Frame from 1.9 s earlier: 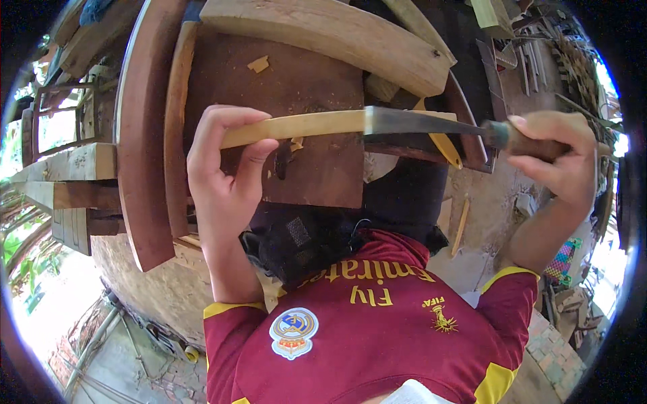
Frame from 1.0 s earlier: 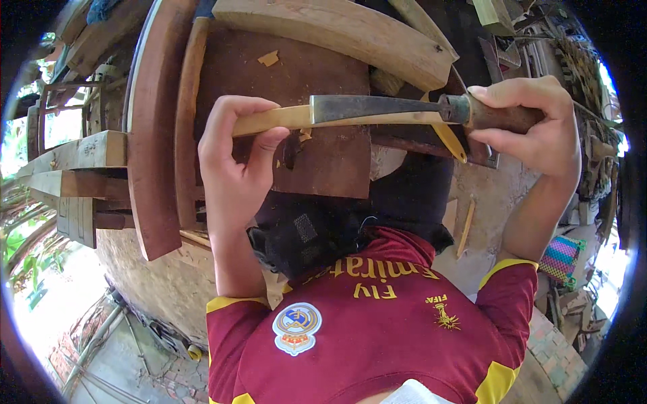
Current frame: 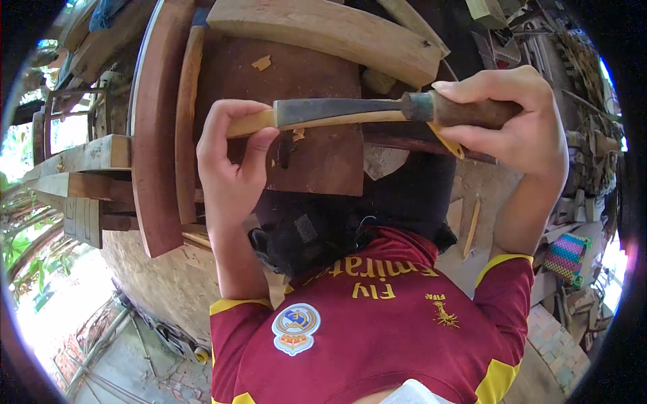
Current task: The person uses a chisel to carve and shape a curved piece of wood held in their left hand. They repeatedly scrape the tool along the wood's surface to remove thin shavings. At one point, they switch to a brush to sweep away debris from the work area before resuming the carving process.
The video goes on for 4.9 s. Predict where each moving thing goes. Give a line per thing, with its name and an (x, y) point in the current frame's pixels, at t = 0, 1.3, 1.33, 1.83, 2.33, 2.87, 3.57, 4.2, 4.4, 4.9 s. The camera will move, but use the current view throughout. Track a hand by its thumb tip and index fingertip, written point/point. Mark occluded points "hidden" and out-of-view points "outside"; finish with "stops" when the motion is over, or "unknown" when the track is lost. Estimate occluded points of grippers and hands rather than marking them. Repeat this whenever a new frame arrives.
wood-handled chisel: (399, 107) (399, 107) (395, 105) (413, 13) (408, 41) (366, 14) (501, 106) (477, 127) (496, 132) (480, 127)
thin curved yellowish wood strip: (329, 120) (323, 114) (324, 114) (293, 73) (263, 57) (252, 50) (317, 103) (324, 116) (331, 115) (337, 115)
left hand: (272, 122)/(260, 111) (260, 118)/(246, 109) (258, 118)/(245, 109) (234, 88)/(219, 72) (266, 53)/(247, 34) (222, 63)/(194, 45) (247, 120)/(217, 114) (267, 126)/(233, 120) (274, 126)/(239, 119) (282, 126)/(247, 117)
right hand: (460, 135)/(454, 93) (442, 135)/(441, 100) (439, 136)/(438, 100) (411, 69)/(400, 35) (400, 82)/(406, 48) (323, 108)/(330, 69) (539, 113)/(537, 95) (548, 135)/(544, 140) (560, 143)/(553, 133) (543, 136)/(537, 119)

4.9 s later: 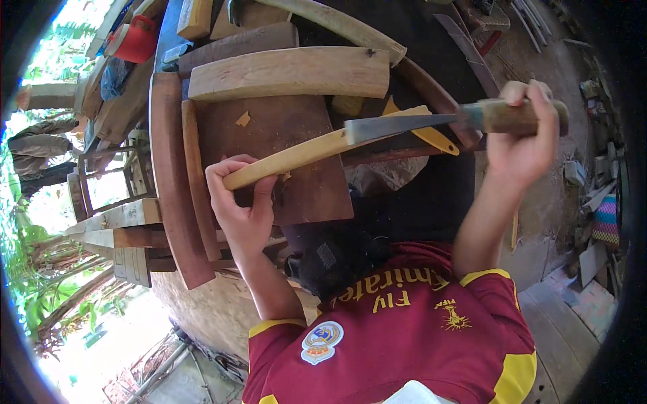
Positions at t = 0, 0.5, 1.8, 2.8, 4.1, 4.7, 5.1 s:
wood-handled chisel: (460, 117) (404, 126) (409, 93) (387, 121) (413, 111) (422, 114) (406, 118)
thin curved yellowish wood strip: (321, 146) (287, 161) (330, 147) (319, 154) (322, 152) (307, 154) (297, 155)
left hand: (274, 169)/(245, 167) (276, 168)/(249, 168) (293, 160)/(260, 151) (290, 167)/(267, 161) (281, 168)/(262, 164) (287, 169)/(265, 165) (287, 167)/(266, 161)
right hand: (532, 101)/(519, 84) (494, 91)/(483, 85) (483, 89)/(481, 56) (480, 77)/(461, 74) (501, 70)/(487, 67) (502, 75)/(488, 69) (476, 93)/(472, 63)

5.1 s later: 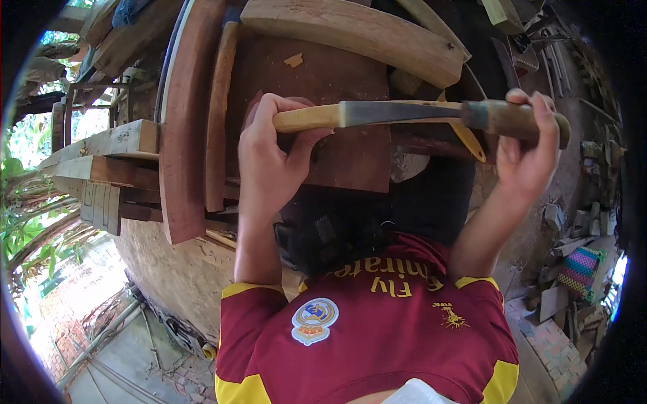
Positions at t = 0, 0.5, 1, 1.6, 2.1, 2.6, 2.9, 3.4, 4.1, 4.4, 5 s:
wood-handled chisel: (460, 113) (467, 110) (453, 111) (416, 108) (436, 113) (529, 138) (517, 125) (506, 120) (473, 117) (494, 124) (453, 114)
thin curved yellowish wood strip: (338, 115) (348, 114) (370, 121) (362, 120) (370, 105) (373, 114) (376, 115) (380, 115) (358, 117) (382, 114) (374, 122)
right hand: (527, 115)/(530, 92) (539, 101)/(529, 92) (496, 111)/(518, 80) (520, 89)/(504, 83) (511, 112)/(518, 88) (582, 148)/(575, 145) (572, 127)/(568, 125) (567, 114)/(560, 117) (545, 109)/(539, 107) (546, 121)/(549, 109) (509, 120)/(529, 91)

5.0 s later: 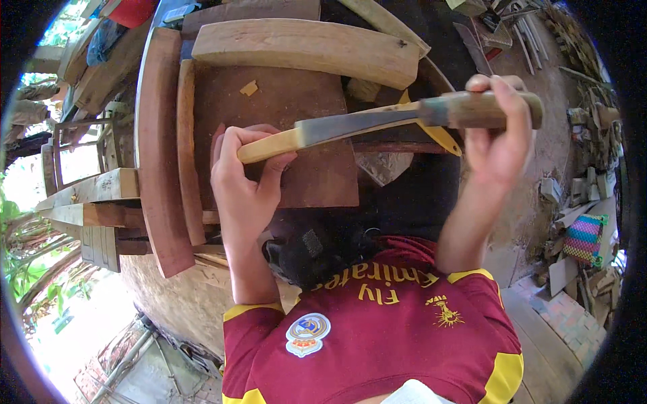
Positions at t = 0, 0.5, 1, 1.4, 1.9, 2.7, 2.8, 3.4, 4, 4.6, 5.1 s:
wood-handled chisel: (420, 112) (392, 117) (393, 116) (380, 123) (372, 124) (522, 140) (524, 143) (521, 145) (482, 133) (474, 130) (469, 129)
thin curved yellowish wood strip: (339, 134) (339, 118) (340, 119) (331, 122) (326, 122) (349, 138) (351, 136) (352, 139) (346, 139) stops
right hand: (481, 109)/(499, 73) (464, 108)/(472, 68) (450, 117)/(473, 74) (443, 114)/(463, 73) (445, 111)/(454, 76) (574, 145)/(571, 152) (575, 148)/(571, 153) (576, 143)/(569, 141) (554, 127)/(548, 121) (550, 118)/(540, 110) (547, 120)/(539, 107)

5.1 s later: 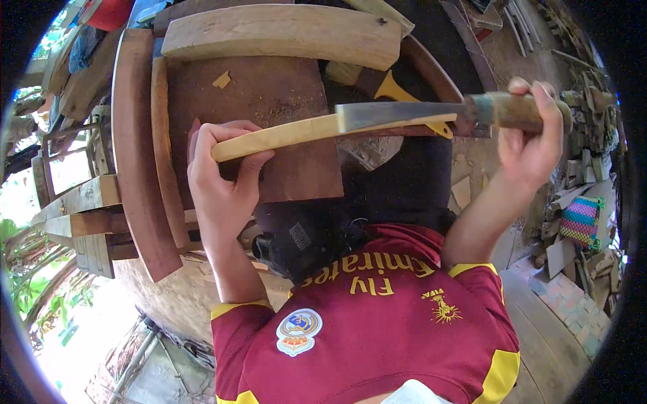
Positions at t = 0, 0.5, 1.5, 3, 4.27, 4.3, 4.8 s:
wood-handled chisel: (459, 110) (454, 117) (434, 112) (479, 138) (510, 111) (502, 109) (474, 103)
thin curved yellowish wood strip: (326, 127) (320, 129) (297, 132) (324, 119) stops
right hand: (544, 99)/(534, 86) (527, 108)/(533, 81) (523, 94)/(515, 83) (562, 105)/(553, 100) (564, 99)/(559, 95) (560, 96)/(555, 93) (541, 83)/(535, 84)

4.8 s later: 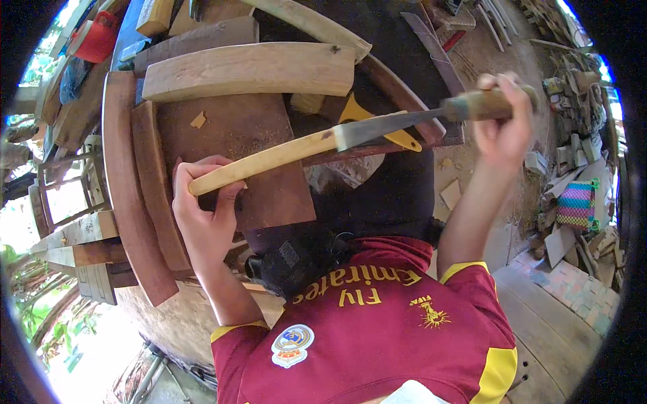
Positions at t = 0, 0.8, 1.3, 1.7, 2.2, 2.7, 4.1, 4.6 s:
wood-handled chisel: (440, 112) (447, 104) (479, 135) (491, 136) (484, 111) (480, 101) (419, 109) (419, 112)
right hand: (508, 80)/(501, 82) (527, 92)/(511, 87) (538, 123)/(524, 119) (565, 123)/(544, 122) (563, 96)/(547, 101) (559, 77)/(544, 87) (513, 61)/(501, 86) (511, 64)/(497, 89)

